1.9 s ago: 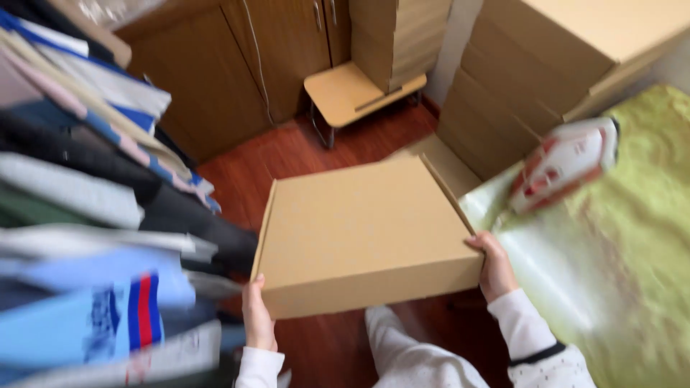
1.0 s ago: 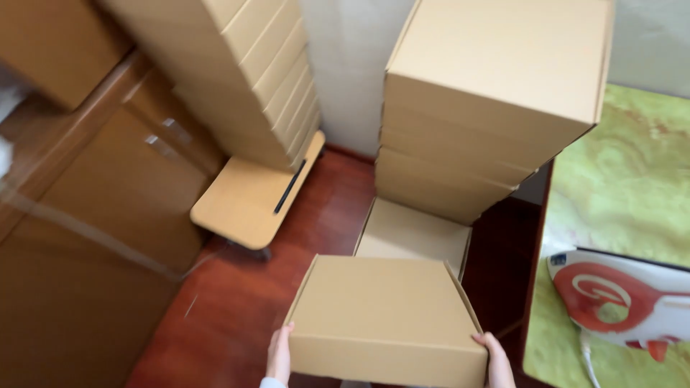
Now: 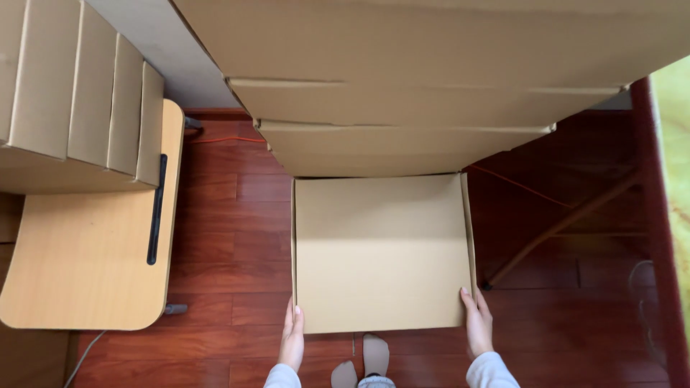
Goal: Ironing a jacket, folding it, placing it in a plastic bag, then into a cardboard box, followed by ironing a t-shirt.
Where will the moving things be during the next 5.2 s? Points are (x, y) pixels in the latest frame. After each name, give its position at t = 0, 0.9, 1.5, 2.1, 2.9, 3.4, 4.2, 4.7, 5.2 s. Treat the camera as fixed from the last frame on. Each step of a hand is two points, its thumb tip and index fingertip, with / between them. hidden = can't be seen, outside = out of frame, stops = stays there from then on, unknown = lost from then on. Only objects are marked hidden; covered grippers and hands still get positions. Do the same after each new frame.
flat brown cardboard box: (382, 254) (405, 284) stops
left hand: (298, 308)/(293, 297) outside unknown
right hand: (464, 290)/(471, 285) outside unknown

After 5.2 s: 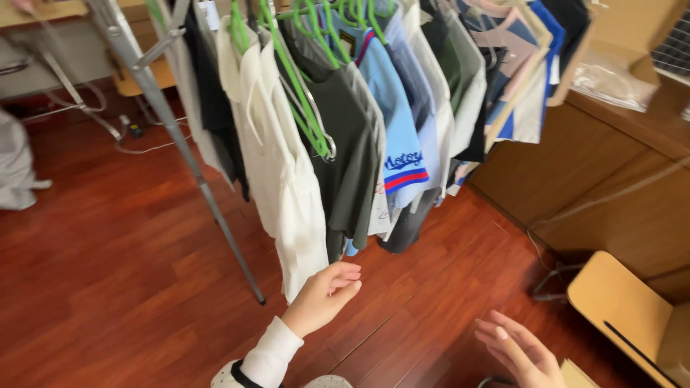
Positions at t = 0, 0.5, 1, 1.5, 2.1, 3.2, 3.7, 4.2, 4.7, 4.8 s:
dark grey-green t-shirt with chest logo: (345, 151) (345, 151) (345, 151) (360, 156) (371, 194) (348, 218) (345, 230) (361, 243) stops
green plastic hanger: (321, 38) (321, 38) (320, 33) (346, 40) (370, 93) (312, 71) (315, 65) (319, 78) stops
left hand: (357, 284)/(359, 270) (361, 203)/(352, 179) (355, 100)/(339, 81) (380, 112)/(365, 97) (428, 136)/(417, 151) (366, 168)/(358, 187) (372, 176)/(373, 186) (393, 194)/(392, 195) (395, 224)/(391, 219) (388, 241)/(392, 244)
right hand: (497, 333)/(488, 315) (405, 182)/(394, 174) (326, 49)/(326, 38) (361, 52)/(352, 45) (383, 97)/(384, 96) (307, 39)/(309, 39) (305, 43)/(302, 28) (393, 182)/(391, 180) (389, 192)/(391, 200) (386, 191)/(387, 198)

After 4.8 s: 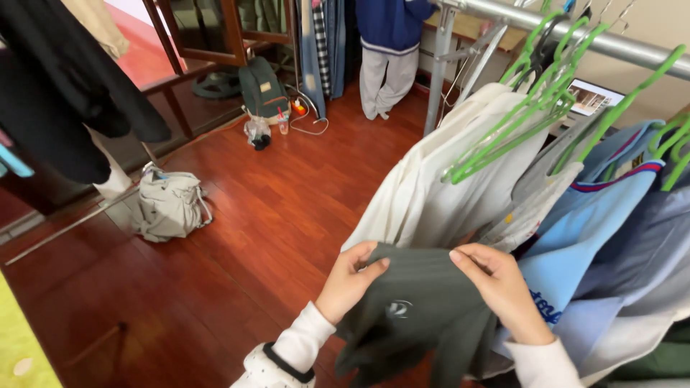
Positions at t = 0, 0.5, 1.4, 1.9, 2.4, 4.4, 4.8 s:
dark grey-green t-shirt with chest logo: (418, 313) (401, 295) (444, 284) (381, 281) (286, 289) outside outside
left hand: (390, 261)/(388, 266) (360, 291)/(359, 263) (285, 249)/(295, 245) (210, 245)/(231, 219) (44, 276)/(54, 258) unknown
right hand: (451, 258)/(447, 266) (391, 236)/(386, 243) (531, 235)/(523, 209) (595, 243)/(583, 222) (428, 227)/(413, 218) unknown

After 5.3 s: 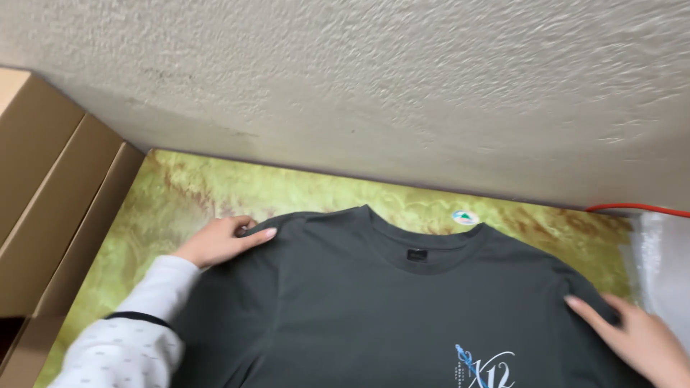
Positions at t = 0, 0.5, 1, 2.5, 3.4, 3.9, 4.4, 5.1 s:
dark grey-green t-shirt with chest logo: (399, 323) (398, 318) (394, 329) (394, 329) (385, 374) outside outside outside
left hand: (272, 232)/(258, 236) (212, 266)/(189, 248) (198, 321)/(169, 299) outside outside outside outside outside
right hand: (570, 304)/(589, 308) (507, 309)/(519, 271) (309, 272)/(306, 243) outside outside outside outside outside

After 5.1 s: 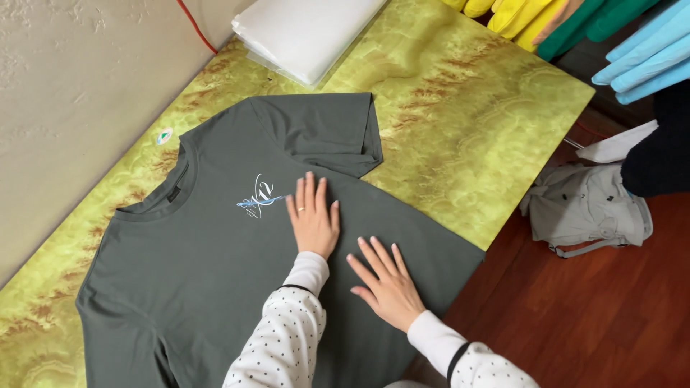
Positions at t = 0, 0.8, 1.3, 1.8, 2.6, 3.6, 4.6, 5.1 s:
dark grey-green t-shirt with chest logo: (270, 253) (251, 246) (257, 248) (273, 260) stops
red and white steam iron: outside outside outside outside outside outside (164, 356) outside
left hand: (336, 202)/(323, 181) (378, 169)/(357, 153) (334, 138)/(327, 136) (270, 137)/(258, 121) outside outside outside/(85, 385) outside
right hand: (361, 283)/(356, 254) (366, 109)/(353, 94) (336, 101)/(318, 93) (340, 118)/(338, 93) (372, 272)/(360, 246) (188, 317)/(172, 297) (144, 285)/(129, 270) (150, 284)/(133, 267)

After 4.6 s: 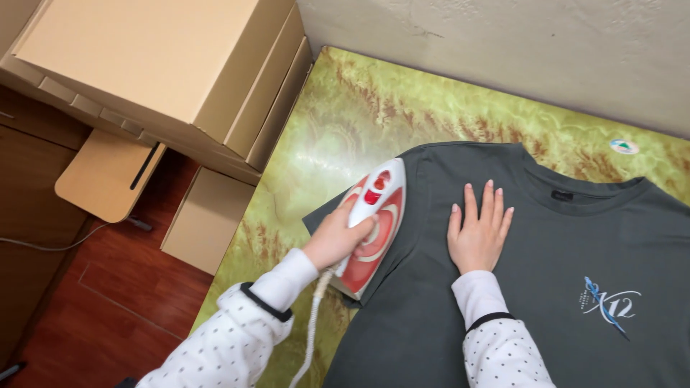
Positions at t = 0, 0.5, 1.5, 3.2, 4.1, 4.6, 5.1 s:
red and white steam iron: (367, 226) (268, 249) (356, 248) hidden (492, 225) outside (684, 309)
left hand: (375, 219)/(363, 202) (260, 252)/(257, 246) (305, 235)/(315, 212) (367, 274)/(376, 244) (414, 192)/(415, 165) (414, 195)/(414, 166) outside
right hand: (455, 206)/(468, 186) (454, 208)/(470, 187) (308, 251)/(333, 250) unknown

